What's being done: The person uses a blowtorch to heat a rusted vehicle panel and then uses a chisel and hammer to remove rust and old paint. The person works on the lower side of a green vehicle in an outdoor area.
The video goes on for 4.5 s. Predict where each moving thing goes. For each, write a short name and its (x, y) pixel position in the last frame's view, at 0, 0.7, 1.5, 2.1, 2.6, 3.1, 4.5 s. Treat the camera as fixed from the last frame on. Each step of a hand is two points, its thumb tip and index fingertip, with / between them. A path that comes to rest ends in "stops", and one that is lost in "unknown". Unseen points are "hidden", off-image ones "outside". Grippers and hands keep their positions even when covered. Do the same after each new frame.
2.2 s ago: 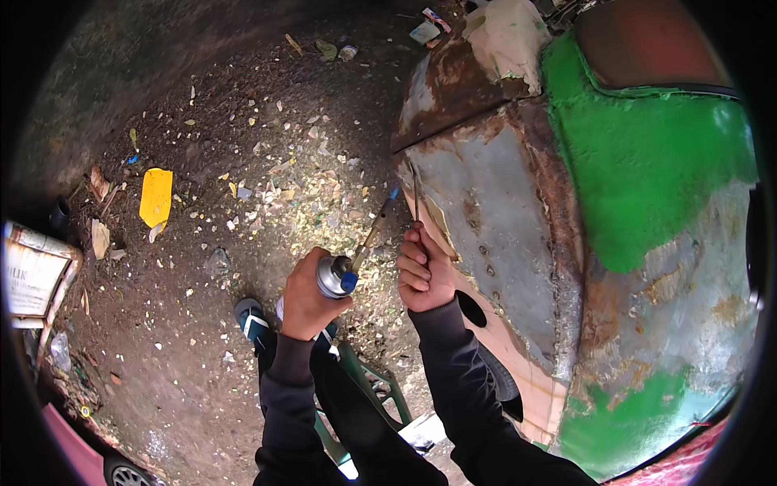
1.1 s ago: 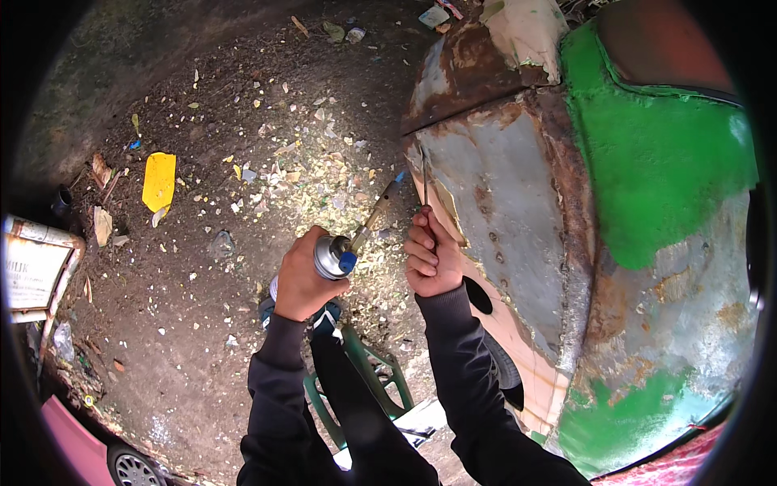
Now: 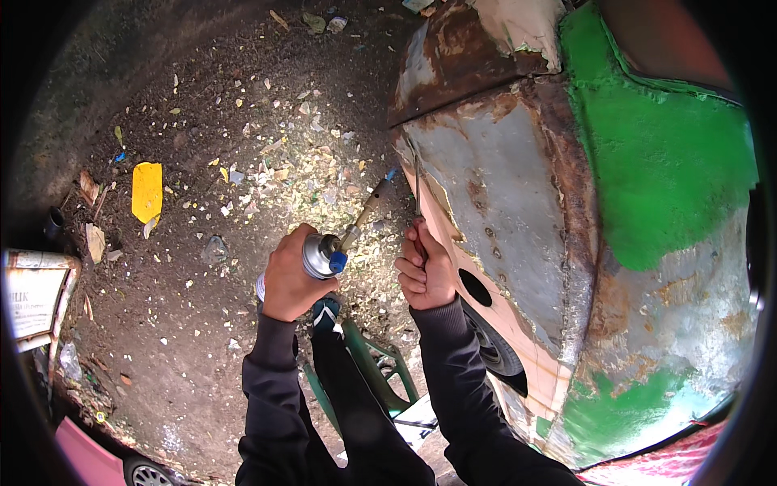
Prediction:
gas canister blowtorch with blue knob: (325, 252) (305, 258) (307, 265) (309, 264) (317, 263) (331, 243) (287, 243)
red-handled screwdriver used as a chisel: (419, 210) (421, 213) (423, 213) (420, 203) (420, 230) (420, 224) (407, 209)
left hand: (332, 277)/(317, 245) (315, 282)/(300, 251) (317, 288)/(303, 259) (317, 288)/(306, 259) (326, 287)/(313, 256) (331, 269)/(323, 232) (296, 267)/(287, 236)
right hand: (427, 223)/(416, 235) (418, 228)/(412, 236) (416, 231)/(418, 232) (415, 221)/(416, 221) (427, 246)/(410, 254) (428, 240)/(413, 248) (411, 227)/(398, 235)

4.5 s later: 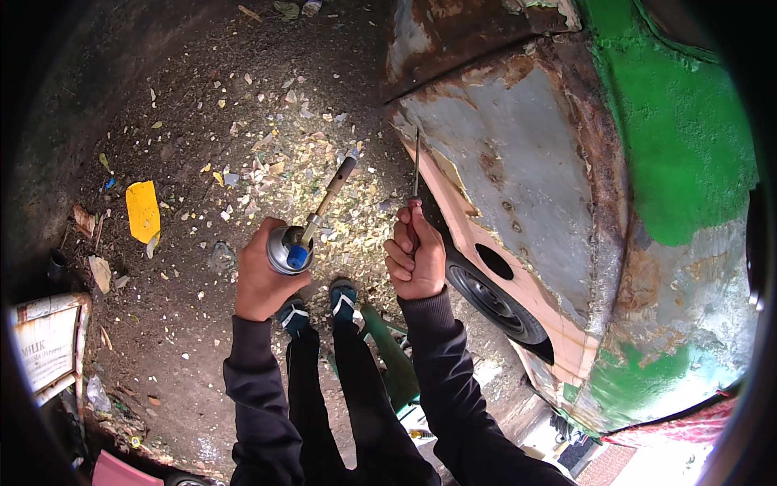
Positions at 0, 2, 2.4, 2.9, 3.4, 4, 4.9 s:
gas canister blowtorch with blue knob: (291, 244) (299, 256) (305, 252) (307, 254) (296, 261) (301, 265) (299, 270)
red-handled screwdriver used as a chisel: (415, 191) (423, 184) (426, 180) (424, 178) (427, 184) stops
left hand: (305, 268)/(290, 237) (313, 279)/(298, 249) (316, 275)/(303, 243) (319, 277)/(305, 245) (312, 283)/(294, 255) (318, 288)/(298, 260) (314, 291)/(294, 261)
right hand: (422, 209)/(409, 219) (436, 199)/(433, 202) (438, 196)/(436, 200) (437, 194)/(432, 201) (443, 201)/(438, 209) (446, 204)/(440, 212) (441, 202)/(433, 211)

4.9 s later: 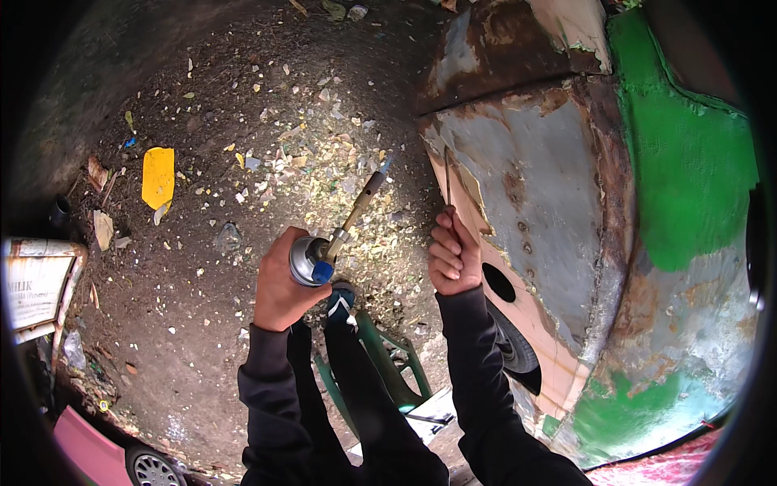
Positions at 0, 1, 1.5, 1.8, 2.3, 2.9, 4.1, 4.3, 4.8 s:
gas canister blowtorch with blue knob: (314, 256) (354, 240) (366, 222) (372, 221) (371, 224) (329, 233) (322, 241) stops
red-handled screwdriver used as a chisel: (448, 199) (444, 216) (442, 214) (445, 211) (445, 206) (444, 210) (444, 200) (438, 186) (432, 168)
left hand: (325, 280)/(311, 247) (358, 270)/(348, 230) (370, 250)/(360, 215) (374, 250)/(365, 216) (373, 252)/(366, 216) (340, 259)/(330, 223) (331, 268)/(323, 232) (327, 266)/(319, 231) (328, 274)/(321, 234)
right hand: (460, 214)/(452, 221) (452, 231)/(440, 231) (449, 229)/(435, 240) (452, 225)/(444, 239) (452, 222)/(444, 236) (450, 226)/(445, 240) (452, 216)/(447, 226) (446, 198)/(441, 204) (438, 176)/(437, 186)

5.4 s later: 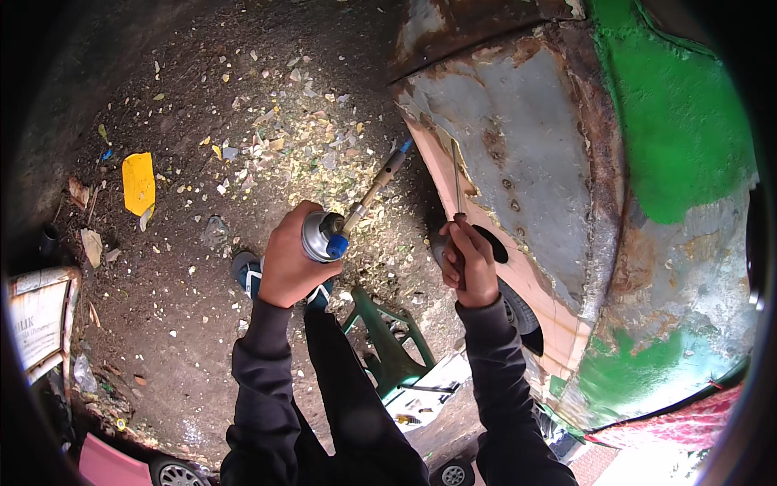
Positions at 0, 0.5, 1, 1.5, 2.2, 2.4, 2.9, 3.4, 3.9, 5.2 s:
gas canister blowtorch with blue knob: (327, 232) (376, 255) (384, 241) (381, 231) (359, 241) (344, 243) (341, 258) (347, 260) (386, 237) (379, 229)
red-handled screwdriver used as a chisel: (459, 205) (489, 217) (485, 218) (472, 206) (477, 208) (478, 214) (473, 210) (471, 219) (485, 238) (471, 263)
left hand: (336, 256)/(327, 221) (388, 278)/(377, 247) (394, 268)/(380, 235) (392, 258)/(377, 227) (376, 264)/(362, 231) (363, 264)/(347, 232) (358, 278)/(343, 246) (363, 283)/(348, 249) (398, 261)/(387, 230) (382, 254)/(380, 222)
right hand: (456, 226)/(445, 231) (492, 242)/(482, 241) (494, 257)/(496, 238) (479, 241)/(485, 229) (494, 239)/(490, 228) (493, 243)/(489, 231) (484, 242)/(482, 233) (483, 245)/(483, 234) (495, 268)/(496, 259) (475, 292)/(475, 283)

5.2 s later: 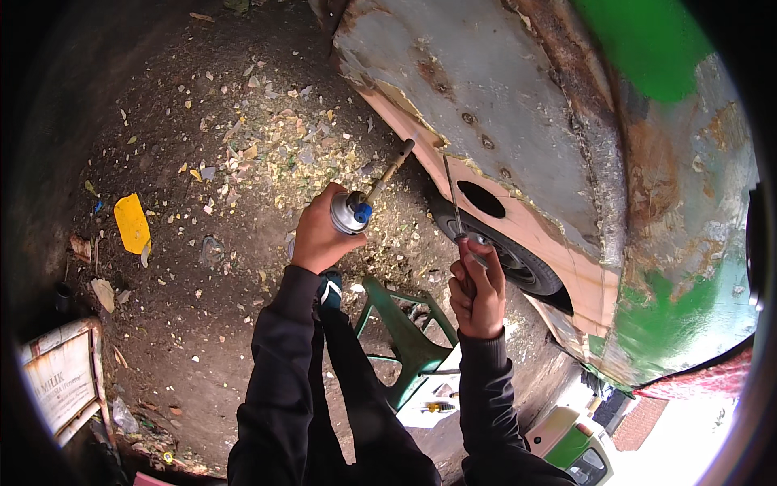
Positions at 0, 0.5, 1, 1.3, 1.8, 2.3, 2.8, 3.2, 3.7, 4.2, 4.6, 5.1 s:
gas canister blowtorch with blue knob: (352, 209) (362, 212) (359, 211) (361, 216) (359, 232) (358, 229) (359, 228) (327, 230) (307, 234) (319, 239) (318, 241) (296, 242)
red-handled screwdriver used as a chisel: (459, 225) (465, 243) (466, 236) (470, 229) (476, 208) (477, 206) (478, 206) (479, 203) (462, 190) (459, 193) (455, 189) (423, 161)
left hand: (361, 235)/(351, 201) (371, 236)/(362, 202) (370, 234)/(360, 202) (372, 238)/(360, 208) (371, 253)/(360, 221) (370, 248)/(361, 219) (372, 249)/(362, 217) (347, 248)/(330, 218) (327, 251)/(309, 224) (337, 256)/(320, 229) (337, 260)/(319, 231) (317, 259)/(296, 233)
right hand: (471, 257)/(469, 247) (476, 274)/(475, 264) (478, 267)/(475, 255) (482, 259)/(480, 248) (488, 240)/(488, 228) (489, 237)/(490, 224) (494, 235)/(492, 224) (493, 232)/(492, 220) (478, 215)/(475, 203) (472, 223)/(473, 214) (469, 216)/(466, 205) (435, 182)/(433, 174)

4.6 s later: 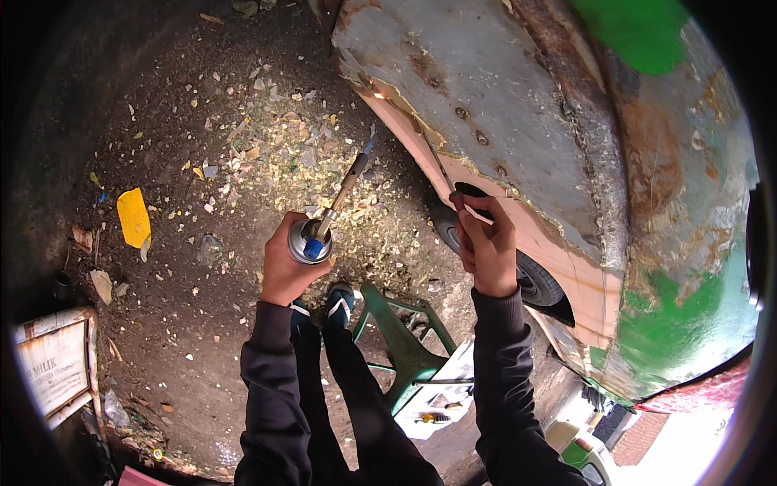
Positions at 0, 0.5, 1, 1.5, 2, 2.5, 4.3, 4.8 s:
gas canister blowtorch with blue knob: (311, 237) (289, 237) (266, 245) (283, 232) (279, 229) (282, 234) stops
red-handled screwdriver used as a chisel: (450, 186) (418, 158) (417, 166) (397, 147) (385, 146) (391, 153) (388, 146) (401, 161)
left hand: (330, 257)/(313, 227) (309, 256)/(289, 228) (288, 260)/(266, 237) (303, 249)/(283, 222) (299, 247)/(279, 219) (300, 255)/(282, 226) stops
right hand: (464, 214)/(462, 203) (431, 180)/(429, 172) (425, 189)/(425, 180) (407, 176)/(409, 169) (388, 174)/(391, 167) (396, 178)/(399, 176) (395, 172)/(398, 168) (405, 191)/(405, 185)

